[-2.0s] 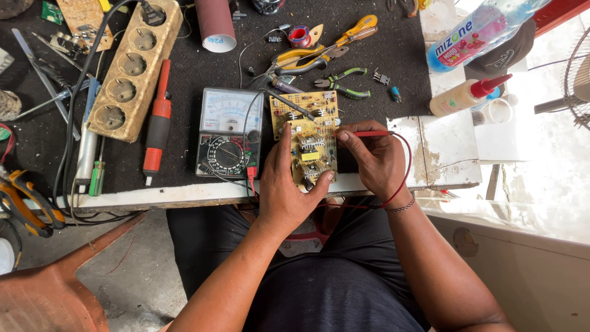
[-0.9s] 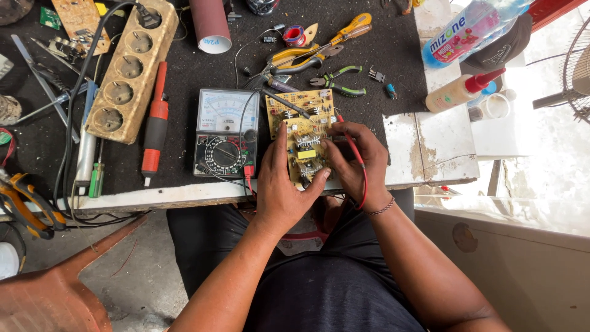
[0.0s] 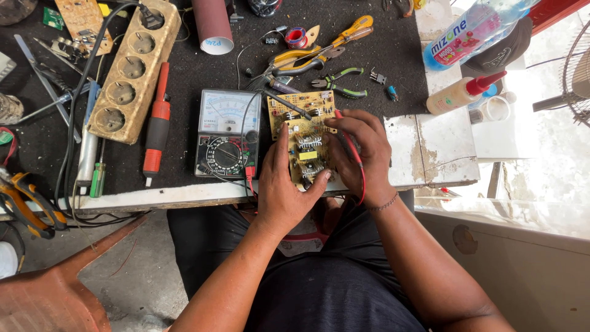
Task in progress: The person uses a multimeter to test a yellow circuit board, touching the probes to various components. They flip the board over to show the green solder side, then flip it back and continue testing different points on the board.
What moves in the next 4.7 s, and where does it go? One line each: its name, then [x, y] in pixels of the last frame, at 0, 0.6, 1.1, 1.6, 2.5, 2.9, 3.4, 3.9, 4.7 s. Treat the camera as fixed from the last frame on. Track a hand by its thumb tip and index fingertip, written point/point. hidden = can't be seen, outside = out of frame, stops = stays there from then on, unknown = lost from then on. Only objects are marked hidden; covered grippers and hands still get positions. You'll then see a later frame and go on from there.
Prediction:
red multimeter probe: [346, 135] [336, 132] [348, 130] [344, 143] [344, 148] [340, 146] [356, 142] [362, 119] [338, 124]
right hand: [327, 133]/[329, 123] [317, 129]/[317, 121] [331, 128]/[327, 119] [334, 143]/[334, 132] [334, 147]/[333, 136] [328, 145]/[328, 132] [344, 142]/[343, 128] [349, 121]/[344, 115] [324, 124]/[324, 122]

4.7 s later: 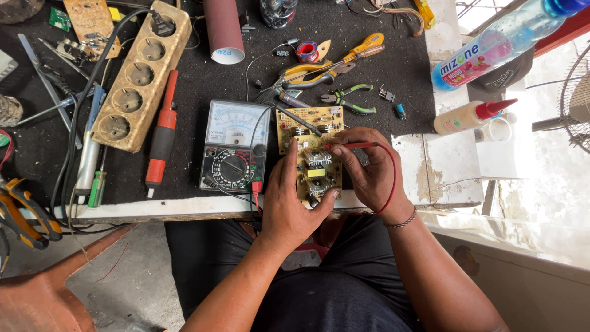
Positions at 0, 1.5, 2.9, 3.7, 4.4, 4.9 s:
yellow circuit board with green underside: [318, 171] [322, 173] [323, 172] [334, 179] [330, 186] [327, 188]
red multimeter probe: [350, 146] [365, 161] [362, 164] [381, 189] [395, 175] [393, 177]
left hand: [336, 191]/[293, 137] [332, 195]/[320, 145] [222, 85]/[252, 48] [320, 197]/[312, 147] [299, 198]/[306, 151] [296, 199]/[305, 151]
right hand: [336, 145]/[335, 143] [333, 171]/[349, 153] [336, 173]/[347, 159] [346, 212]/[360, 199] [356, 194]/[380, 168] [353, 195]/[379, 170]

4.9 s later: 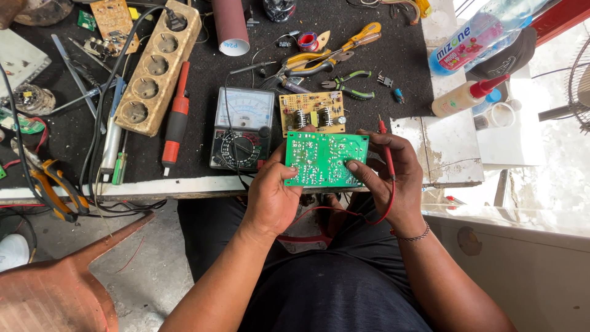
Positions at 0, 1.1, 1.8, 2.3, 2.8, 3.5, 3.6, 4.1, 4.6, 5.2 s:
red multimeter probe: [386, 148] [385, 144] [389, 145] [390, 145] [387, 144] [364, 161] [369, 160] [364, 152] stops
left hand: [297, 171]/[304, 127] [308, 184]/[308, 141] [304, 194]/[307, 143] [301, 195]/[306, 144] [304, 184]/[302, 151] [317, 189]/[305, 160] [318, 190]/[306, 162] [322, 187]/[310, 172] stops
right hand: [349, 167]/[373, 142] [350, 164]/[373, 141] [356, 164]/[378, 139] [356, 164]/[378, 137] [353, 164]/[376, 137] [344, 178]/[345, 166] [348, 170]/[348, 160] [343, 160]/[344, 147] [346, 159]/[349, 146] [348, 158]/[352, 142]

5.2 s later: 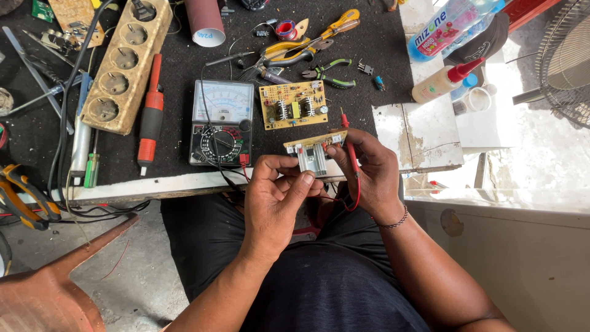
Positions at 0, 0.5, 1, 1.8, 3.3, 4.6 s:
yellow circuit board with green underside: [315, 152] [317, 153] [316, 164] [308, 181] [311, 205] [325, 184]
red multimeter probe: [348, 138] [356, 154] [357, 159] [364, 146] [355, 159] [367, 179]
left hand: [308, 175]/[296, 164] [307, 170]/[278, 143] [316, 179]/[302, 145] [311, 198]/[298, 162] [325, 225]/[307, 183] [302, 167]/[304, 147]
right hand: [331, 147]/[334, 131] [331, 151]/[332, 135] [331, 158]/[332, 141] [339, 160]/[339, 146] [340, 178]/[340, 166] [335, 205]/[336, 170]

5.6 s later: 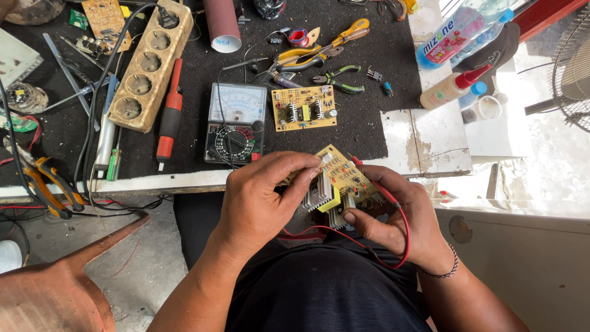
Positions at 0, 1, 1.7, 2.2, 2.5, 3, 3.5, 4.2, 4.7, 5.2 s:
yellow circuit board with green underside: [333, 185] [326, 187] [327, 195] [328, 195] [332, 188] [298, 185] [287, 187] [313, 163] [323, 147] [313, 137]
red multimeter probe: [374, 181] [370, 185] [373, 193] [374, 193] [377, 190] [377, 154] [374, 116] [371, 79] stops
left hand: [314, 166]/[321, 159] [311, 165]/[312, 150] [307, 179]/[312, 162] [307, 174]/[316, 166] [301, 177]/[297, 139] [296, 185]/[285, 156] [281, 185]/[281, 162] [317, 156]/[297, 137] [332, 146]/[302, 111] [321, 150]/[285, 114]
right hand: [345, 214]/[351, 173] [339, 216]/[346, 171] [347, 221]/[342, 188] [348, 223]/[341, 190] [346, 212]/[344, 178] [353, 174]/[356, 135] outside/[395, 16] [355, 87]/[360, 84] [340, 162]/[338, 151] [338, 153]/[333, 134]

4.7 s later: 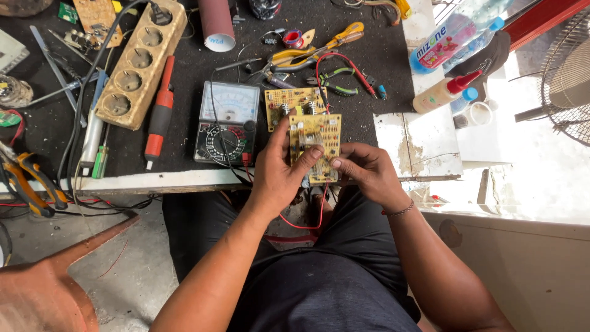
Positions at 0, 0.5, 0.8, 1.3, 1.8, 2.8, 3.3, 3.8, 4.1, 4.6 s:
yellow circuit board with green underside: [315, 148] [306, 138] [305, 137] [304, 141] [306, 140] [319, 140] [317, 139] stops
left hand: [324, 147]/[295, 112] [313, 152]/[278, 115] [315, 149]/[278, 112] [304, 163]/[272, 121] [307, 165]/[277, 122] [315, 177]/[300, 132] [316, 176]/[304, 136] [316, 174]/[300, 133] [316, 171]/[299, 132] [311, 169]/[297, 133]
right hand: [332, 164]/[331, 153] [331, 155]/[327, 136] [332, 156]/[327, 135] [331, 157]/[328, 137] [333, 157]/[328, 138] [336, 159]/[337, 140] [325, 166]/[333, 136] stops

